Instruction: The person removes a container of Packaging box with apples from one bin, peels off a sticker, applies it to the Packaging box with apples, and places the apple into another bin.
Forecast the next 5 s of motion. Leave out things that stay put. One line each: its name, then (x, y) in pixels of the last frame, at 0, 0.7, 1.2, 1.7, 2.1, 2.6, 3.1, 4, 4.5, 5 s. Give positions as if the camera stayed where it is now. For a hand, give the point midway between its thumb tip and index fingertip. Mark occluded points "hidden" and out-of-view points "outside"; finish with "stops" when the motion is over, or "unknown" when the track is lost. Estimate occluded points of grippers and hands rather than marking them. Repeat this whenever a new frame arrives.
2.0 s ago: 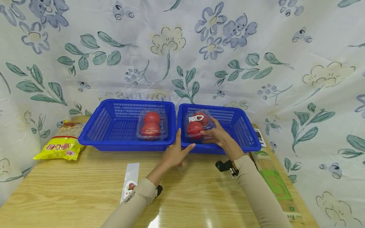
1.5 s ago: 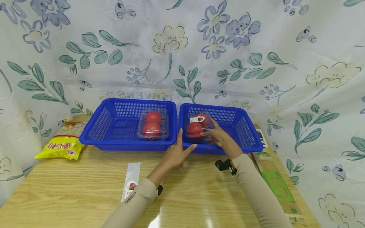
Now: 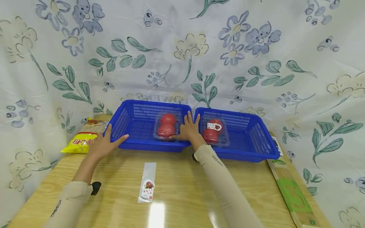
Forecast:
clear plastic box of red apples: (167, 127) (137, 126) (136, 125) (136, 123) (139, 123) (149, 118) (164, 138) (179, 185) (181, 173) (185, 174)
left hand: (113, 129) (112, 130) (113, 130) (113, 131) (112, 130) (106, 123) (132, 123) (159, 176) (162, 170) (166, 171)
right hand: (171, 132) (143, 128) (140, 127) (138, 122) (143, 120) (159, 116) (179, 132) (192, 169) (201, 169) (197, 174)

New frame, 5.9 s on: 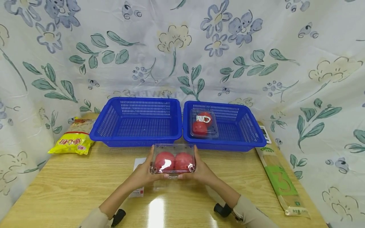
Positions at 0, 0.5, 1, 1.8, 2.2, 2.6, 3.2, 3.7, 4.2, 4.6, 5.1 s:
white sticker backing strip: (138, 172) (138, 172) (137, 172) (139, 173) (132, 159) (143, 154) (168, 163) (179, 151) (176, 153) (176, 153) (171, 154)
apple label sticker: (140, 191) (140, 191) (138, 185) (134, 181) (128, 168) (143, 163) (166, 171) (177, 160) (176, 164) (175, 163) (173, 158)
left hand: (156, 160) (151, 160) (135, 164) (135, 165) (128, 158) (140, 149) (163, 156) (164, 168) (169, 174) (170, 174) (163, 172)
right hand: (184, 159) (186, 159) (187, 162) (185, 164) (186, 160) (170, 168) (158, 180) (169, 167) (167, 169) (166, 168) (172, 162)

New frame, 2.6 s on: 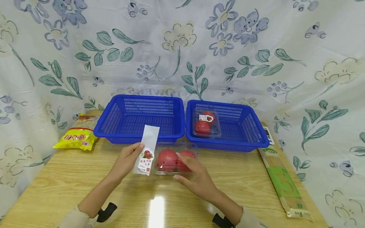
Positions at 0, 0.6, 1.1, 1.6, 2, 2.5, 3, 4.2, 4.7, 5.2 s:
white sticker backing strip: (147, 149) (173, 160) (184, 148) (180, 149) (180, 148) (176, 149) (149, 149) (151, 158) stops
apple label sticker: (146, 160) (168, 169) (180, 158) (178, 162) (178, 161) (175, 156) (183, 148) (178, 152) stops
left hand: (142, 146) (166, 154) (166, 166) (171, 172) (172, 172) (165, 169) (139, 165) (157, 154) (166, 146) (171, 144)
right hand: (172, 166) (160, 177) (171, 165) (170, 167) (168, 166) (174, 160) (181, 155) (174, 159) (178, 153) (178, 158)

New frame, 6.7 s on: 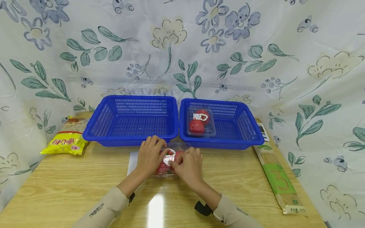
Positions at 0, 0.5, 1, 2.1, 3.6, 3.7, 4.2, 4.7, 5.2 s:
clear plastic box of red apples: (169, 161) (169, 161) (169, 161) (170, 162) (166, 174) (164, 175) (164, 186) (188, 154) (225, 114)
apple label sticker: (169, 157) (169, 156) (168, 156) (168, 158) (163, 171) (162, 172) (161, 181) (187, 149) (223, 106)
left hand: (163, 149) (164, 157) (165, 157) (147, 151) (147, 167) (146, 167) (147, 170) (157, 140) (181, 136)
right hand: (169, 165) (167, 157) (167, 158) (185, 155) (180, 170) (180, 173) (176, 184) (199, 157) (232, 116)

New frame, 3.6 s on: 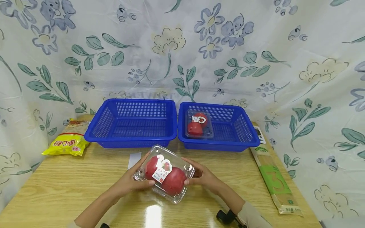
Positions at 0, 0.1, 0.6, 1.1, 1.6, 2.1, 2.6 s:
clear plastic box of red apples: (165, 174) (163, 174) (163, 185) (186, 154) (222, 116) (226, 119) (228, 123)
apple label sticker: (163, 171) (161, 171) (160, 180) (185, 148) (220, 108) (224, 112) (224, 117)
left hand: (147, 167) (146, 166) (146, 169) (157, 140) (180, 138) (184, 136) (184, 137)
right hand: (179, 170) (179, 172) (175, 183) (197, 156) (229, 118) (232, 119) (232, 124)

